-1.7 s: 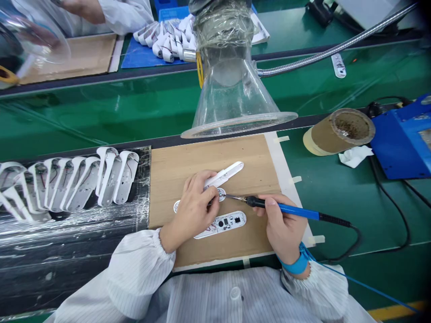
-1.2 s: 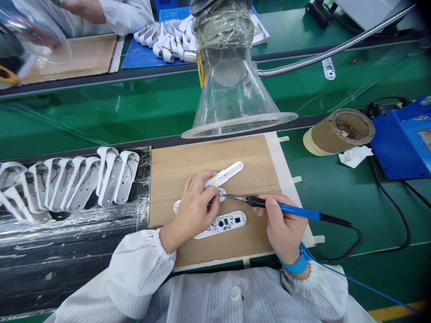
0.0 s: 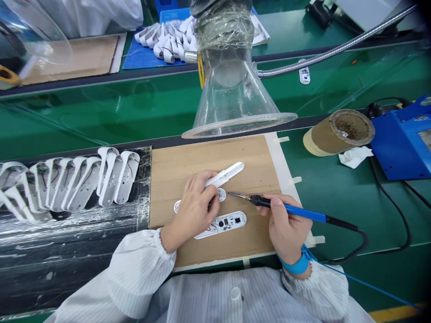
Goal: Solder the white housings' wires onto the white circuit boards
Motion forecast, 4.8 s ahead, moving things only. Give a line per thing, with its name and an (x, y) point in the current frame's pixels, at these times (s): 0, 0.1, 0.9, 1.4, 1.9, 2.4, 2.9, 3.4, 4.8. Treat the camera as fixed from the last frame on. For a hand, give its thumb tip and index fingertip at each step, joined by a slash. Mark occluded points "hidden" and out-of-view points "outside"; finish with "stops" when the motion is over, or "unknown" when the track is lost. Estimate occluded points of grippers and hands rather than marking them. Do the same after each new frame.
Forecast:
blue soldering iron: (288, 208) (290, 209) (295, 210) (293, 210) (293, 211) (267, 214) (248, 225) (253, 216) (263, 201)
white plastic housing: (222, 176) (222, 176) (224, 177) (212, 169) (158, 115) outside stops
white oval circuit board: (219, 195) (219, 195) (220, 197) (208, 189) (164, 152) (41, 127) stops
white plastic housing: (127, 177) (127, 177) (127, 177) (127, 177) (127, 177) (127, 177) (158, 163) (194, 165) (227, 198)
white oval circuit board: (221, 224) (221, 224) (221, 224) (221, 224) (221, 224) (221, 224) (217, 225) (216, 218) (228, 215)
left hand: (215, 194)/(218, 199) (215, 194)/(217, 200) (214, 193)/(217, 199) (203, 185)/(205, 192) (168, 133)/(164, 137) (127, 149)/(133, 144) (143, 150)/(146, 153) (179, 175)/(190, 169) (232, 193)/(236, 196)
right hand: (273, 197)/(263, 199) (274, 197)/(264, 199) (279, 197)/(270, 197) (281, 198)/(271, 198) (279, 198)/(270, 198) (253, 209)/(247, 196) (238, 225)/(227, 211) (238, 218)/(234, 199) (246, 193)/(242, 189)

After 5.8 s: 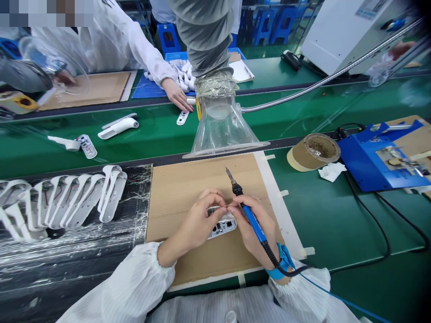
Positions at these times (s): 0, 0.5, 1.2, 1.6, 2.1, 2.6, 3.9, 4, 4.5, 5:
blue soldering iron: (248, 214) (250, 214) (289, 232) (304, 242) (299, 242) (298, 242) (295, 238) (295, 238) (294, 237) (300, 240)
white plastic housing: (218, 212) (218, 212) (221, 192) (233, 201) stops
white oval circuit board: (222, 228) (222, 228) (222, 228) (233, 222) stops
left hand: (226, 206)/(224, 213) (226, 206)/(224, 210) (214, 210)/(217, 216) (219, 222)/(229, 226) (221, 219)/(228, 223) (223, 219)/(229, 222) (225, 220)/(229, 222) stops
right hand: (234, 209)/(232, 205) (236, 208)/(233, 203) (272, 227)/(275, 206) (287, 234)/(280, 224) (282, 234)/(274, 228) (280, 232)/(272, 229) (278, 229)/(271, 226) (278, 228)/(271, 226) (277, 228)/(270, 225) (282, 229)/(275, 226)

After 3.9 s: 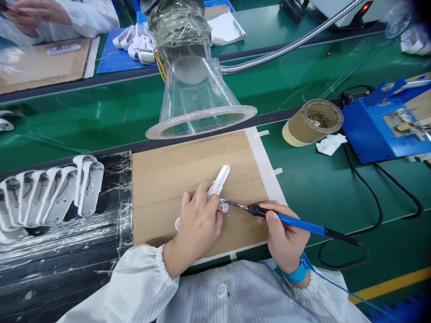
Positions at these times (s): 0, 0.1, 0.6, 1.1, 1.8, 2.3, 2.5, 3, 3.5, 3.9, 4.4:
blue soldering iron: (284, 219) (284, 219) (284, 218) (290, 220) (286, 216) (281, 213) (281, 213) (262, 205) (256, 204) stops
white plastic housing: (218, 183) (218, 183) (220, 182) (220, 182) (199, 172) stops
white oval circuit board: (222, 206) (222, 206) (223, 206) (223, 207) (199, 195) (192, 197) (194, 196) stops
left hand: (213, 205)/(218, 207) (213, 205)/(217, 207) (214, 205)/(218, 207) (214, 204)/(218, 206) (194, 191)/(196, 193) (187, 194)/(194, 198) (191, 193)/(194, 199) (193, 191)/(194, 196) stops
right hand: (268, 210)/(260, 209) (267, 210)/(260, 208) (267, 210)/(259, 207) (272, 210)/(264, 208) (269, 207)/(262, 203) (266, 205)/(258, 201) (265, 204)/(256, 201) (245, 198)/(239, 197) (240, 197)/(235, 195) (239, 196)/(234, 194) (236, 197)/(233, 195)

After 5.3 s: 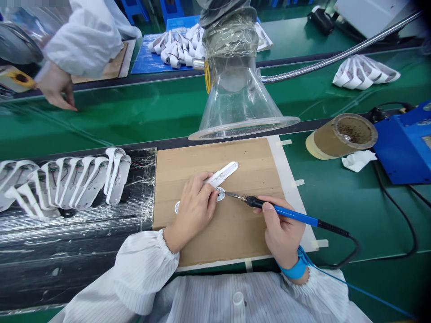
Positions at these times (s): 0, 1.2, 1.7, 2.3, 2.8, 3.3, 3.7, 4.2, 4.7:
blue soldering iron: (281, 211) (283, 211) (284, 211) (286, 211) (286, 215) (284, 215) (288, 215) stops
white plastic housing: (221, 175) (221, 176) (221, 175) (223, 176) (224, 178) (224, 178) (224, 178) (225, 178) (156, 118)
white oval circuit board: (219, 195) (220, 195) (220, 194) (221, 196) (222, 197) (222, 197) (222, 197) (222, 197) (168, 155)
left hand: (215, 190)/(215, 195) (216, 191)/(216, 194) (216, 191)/(215, 195) (215, 195)/(219, 197) (217, 197)/(220, 201) (217, 197)/(219, 201) (216, 197)/(219, 201) (216, 196)/(218, 201) (156, 135)/(155, 138)

